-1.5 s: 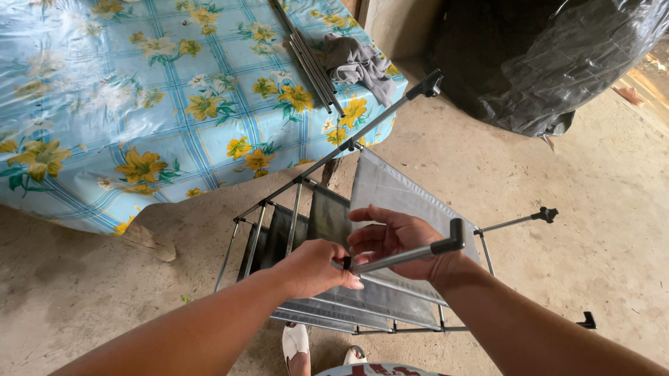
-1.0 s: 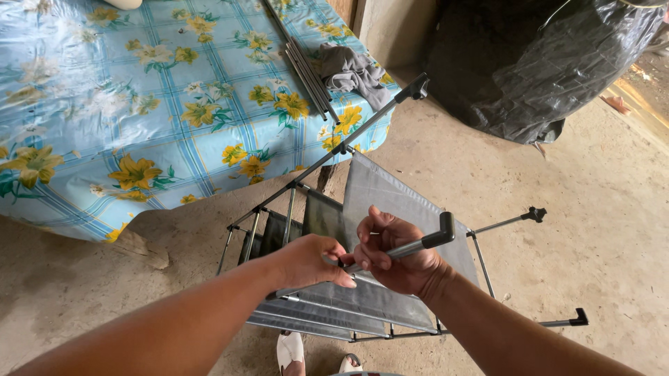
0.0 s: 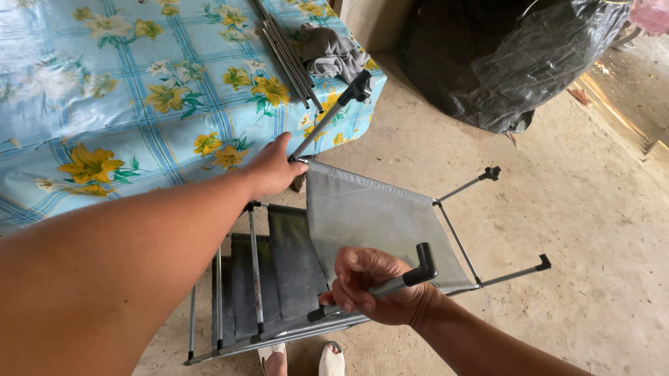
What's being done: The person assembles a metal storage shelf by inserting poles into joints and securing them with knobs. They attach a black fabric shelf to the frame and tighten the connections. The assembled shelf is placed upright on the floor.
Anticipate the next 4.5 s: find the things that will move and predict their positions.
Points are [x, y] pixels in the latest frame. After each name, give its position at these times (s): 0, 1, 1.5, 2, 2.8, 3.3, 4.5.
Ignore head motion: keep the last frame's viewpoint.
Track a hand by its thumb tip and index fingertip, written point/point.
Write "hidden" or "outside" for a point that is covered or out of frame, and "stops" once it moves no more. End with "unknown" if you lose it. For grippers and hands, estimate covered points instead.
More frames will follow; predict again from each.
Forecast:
metal pole shelf rack: [324, 256] [322, 273] [312, 278] [303, 278] [308, 278] [307, 279] [317, 265]
black fabric shelf with rods: [371, 225] [376, 233] [367, 258] [366, 257] [374, 259] [374, 259] [364, 227]
left hand: [305, 166]/[286, 134] [309, 174]/[300, 177] [306, 180]/[298, 181] [310, 186]/[305, 184] [320, 190]/[310, 187] [314, 185]/[308, 186] [295, 161]/[291, 162]
right hand: [353, 252]/[354, 280] [337, 263]/[325, 268] [329, 200]/[327, 204] [316, 194]/[311, 184] [317, 192]/[311, 187] [320, 189]/[316, 184] [379, 333]/[345, 322]

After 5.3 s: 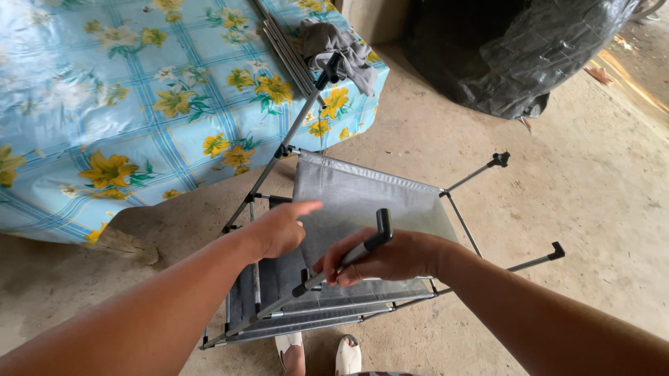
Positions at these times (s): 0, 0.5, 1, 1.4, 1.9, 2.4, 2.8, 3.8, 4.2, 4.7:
metal pole shelf rack: [329, 256] [346, 281] [361, 284] [367, 295] [370, 295] [361, 287] [355, 282] [346, 279] [350, 279] [372, 289]
black fabric shelf with rods: [366, 209] [380, 206] [373, 221] [380, 236] [371, 238] [363, 234] [351, 227] [341, 225] [340, 224] [364, 236]
left hand: [294, 234]/[314, 204] [335, 269]/[340, 248] [318, 260]/[325, 246] [325, 246]/[316, 245] [296, 234]/[286, 246] [260, 249]/[269, 243] [233, 254]/[253, 252] [216, 265]/[230, 258] [198, 266]/[211, 255] [205, 273]/[216, 260]
right hand: [341, 285]/[335, 285] [331, 249]/[320, 244] [380, 263]/[368, 252] [417, 263]/[407, 255] [455, 262]/[447, 252] [475, 261]/[474, 254] [489, 256]/[494, 245] [489, 241]/[495, 226] [489, 225]/[486, 212] [522, 208]/[529, 220]

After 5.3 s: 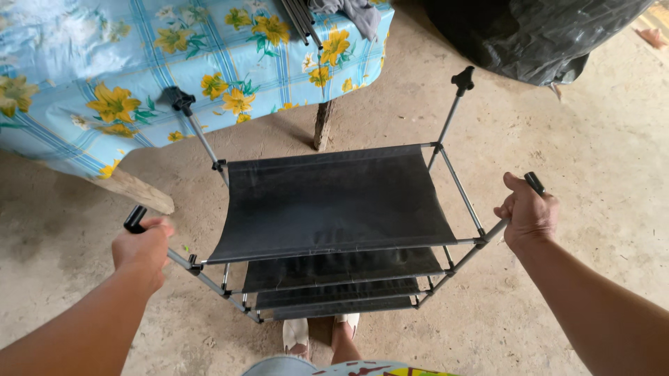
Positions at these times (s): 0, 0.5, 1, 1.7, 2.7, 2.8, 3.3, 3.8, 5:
metal pole shelf rack: [334, 256] [324, 260] [328, 267] [364, 276] [387, 277] [388, 277] [393, 279] [400, 269] [404, 264]
black fabric shelf with rods: [329, 204] [307, 204] [285, 214] [275, 219] [272, 220] [274, 217] [271, 215] [273, 212] [267, 211]
left hand: [167, 228]/[163, 226] [137, 242]/[101, 255] [305, 244]/[293, 217] [346, 263]/[351, 227] [408, 259]/[412, 255] [406, 262]/[410, 257] [390, 259]/[415, 251] [394, 253]/[409, 243] [414, 256]/[410, 244]
right hand: [507, 177]/[514, 189] [489, 179]/[501, 200] [444, 178]/[452, 201] [391, 201]/[404, 219] [396, 227]/[402, 257] [394, 226]/[399, 255] [410, 237]/[409, 260] [415, 222]/[410, 245] [413, 217]/[404, 239]

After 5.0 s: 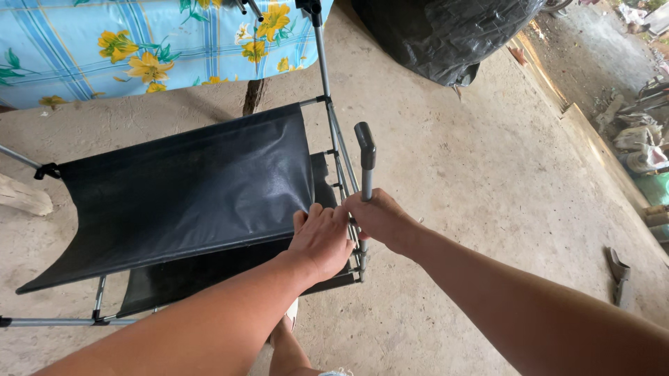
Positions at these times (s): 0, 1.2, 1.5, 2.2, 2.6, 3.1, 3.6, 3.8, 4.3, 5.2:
metal pole shelf rack: [340, 245] [331, 253] [332, 253] [328, 255] [326, 256] [325, 261] [323, 260] [324, 257] [323, 257] [319, 262]
black fabric shelf with rods: [188, 193] [178, 195] [177, 191] [175, 191] [177, 192] [175, 194] [173, 193] [172, 191] [171, 191] [168, 195]
left hand: [349, 238]/[344, 227] [341, 227]/[339, 233] [331, 225]/[339, 220] [329, 227]/[333, 221] [331, 235]/[324, 232] [330, 240]/[321, 237] [328, 241]/[322, 236] [320, 231]/[327, 227] [322, 233]/[323, 228] [320, 242]/[314, 241]
right hand: [349, 200]/[340, 221] [349, 199]/[350, 220] [349, 196]/[349, 219] [346, 197]/[346, 219] [346, 200]/[349, 223] [345, 205]/[348, 229] [343, 205]/[347, 228] [344, 201]/[346, 224] [342, 202]/[346, 225] [338, 210]/[342, 230]

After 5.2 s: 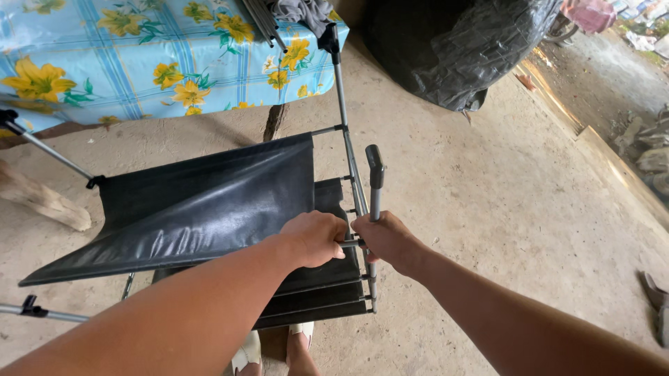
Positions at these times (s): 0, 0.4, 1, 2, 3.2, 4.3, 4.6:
metal pole shelf rack: [340, 272] [342, 273] [342, 273] [345, 271] [343, 271] [334, 246] [338, 248]
black fabric shelf with rods: [204, 209] [201, 210] [212, 210] [222, 209] [243, 207] [245, 202] [249, 204]
left hand: [341, 252]/[335, 251] [343, 255]/[335, 251] [333, 255]/[341, 227] [344, 248]/[350, 245] [349, 241]/[348, 239] [336, 209]/[336, 202] [335, 205]/[335, 203]
right hand: [357, 222]/[361, 241] [358, 222]/[362, 244] [364, 218]/[366, 237] [368, 221]/[370, 239] [381, 230]/[383, 242] [385, 213]/[384, 207] [381, 205]/[376, 212]

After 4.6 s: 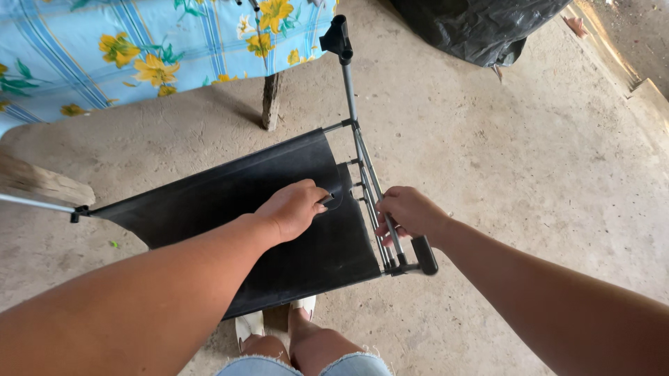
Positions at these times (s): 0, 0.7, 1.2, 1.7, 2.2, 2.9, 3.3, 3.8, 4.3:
metal pole shelf rack: [329, 251] [335, 251] [348, 255] [353, 257] [352, 262] [366, 264] [367, 270] stops
black fabric shelf with rods: [225, 204] [230, 206] [235, 204] [253, 198] [281, 210] [278, 223] [278, 228] [276, 228] [262, 217]
left hand: [325, 206]/[326, 201] [342, 219]/[343, 210] [355, 218]/[354, 214] [354, 187]/[353, 183] [338, 158]/[333, 145] [356, 171]/[349, 168] [362, 171]/[357, 175] [373, 170]/[369, 169] [373, 155]/[368, 159]
right hand: [379, 204]/[375, 209] [379, 184]/[381, 175] [380, 177]/[376, 182] [386, 175]/[380, 174] [388, 171]/[383, 170] [380, 148]/[386, 153] [399, 147]/[393, 157] [403, 147]/[396, 157] [396, 137]/[395, 157]

